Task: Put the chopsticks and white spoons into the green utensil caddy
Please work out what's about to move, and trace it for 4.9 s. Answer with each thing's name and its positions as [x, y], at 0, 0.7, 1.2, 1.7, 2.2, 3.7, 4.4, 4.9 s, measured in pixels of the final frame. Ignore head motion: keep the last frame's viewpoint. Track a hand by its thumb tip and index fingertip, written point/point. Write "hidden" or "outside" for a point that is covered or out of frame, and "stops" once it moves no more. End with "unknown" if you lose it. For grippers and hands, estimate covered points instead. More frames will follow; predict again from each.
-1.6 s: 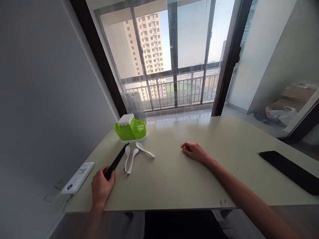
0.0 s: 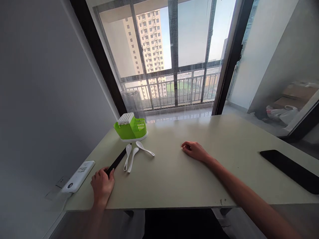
bunch of black chopsticks: [115, 164] [119, 165] [119, 164] [120, 163] [120, 163] [117, 162] [116, 159] [146, 153]
left hand: [112, 169]/[107, 170] [113, 168]/[111, 168] [121, 169]/[113, 165] [123, 171]/[114, 165] [125, 172]/[116, 164] [117, 169]/[111, 171] [111, 170]/[111, 169] [146, 160]/[146, 160]

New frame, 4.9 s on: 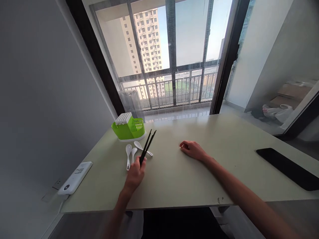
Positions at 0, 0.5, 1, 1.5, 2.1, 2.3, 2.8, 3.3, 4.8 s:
bunch of black chopsticks: [144, 153] [168, 158] [176, 159] [176, 165] stops
bunch of white spoons: [134, 153] [134, 153] [134, 153] [134, 153] [134, 152] [134, 152] [136, 152] [145, 150] [196, 159]
left hand: [144, 160]/[145, 160] [168, 166]/[166, 164] [180, 167]/[175, 163] [161, 156]/[154, 150] [139, 155]/[131, 150] [137, 156]/[128, 152] [136, 156]/[134, 155] [145, 154]/[144, 150] [170, 134]/[168, 131]
right hand: [183, 148]/[181, 148] [183, 148]/[180, 146] [182, 149]/[179, 147] [182, 148]/[179, 147] [182, 148]/[180, 148] [182, 148]/[180, 148] [182, 148]/[180, 148] [182, 148]/[180, 148] [187, 143]/[184, 141]

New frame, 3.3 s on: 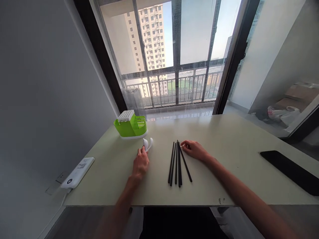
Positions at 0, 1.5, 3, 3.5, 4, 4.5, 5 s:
bunch of white spoons: [147, 147] [201, 156] stops
green utensil caddy: [131, 125] [131, 125] [177, 124] stops
left hand: [146, 152]/[145, 148] [172, 132]/[170, 129] [171, 123]/[172, 117] [146, 143]/[146, 147] [150, 146]/[149, 148] stops
right hand: [183, 147]/[181, 147] [189, 142]/[186, 140] [187, 139]/[186, 139] [198, 137]/[200, 137] [198, 136]/[198, 141] [200, 133]/[200, 138] [183, 137]/[185, 140]

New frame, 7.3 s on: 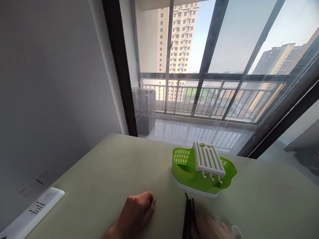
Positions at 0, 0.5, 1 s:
bunch of black chopsticks: [188, 224] [187, 233] outside
left hand: [153, 200]/[151, 208] [153, 206]/[152, 211] [151, 208]/[149, 214]
right hand: [199, 227]/[195, 228] [196, 226]/[195, 228] [198, 225]/[200, 234]

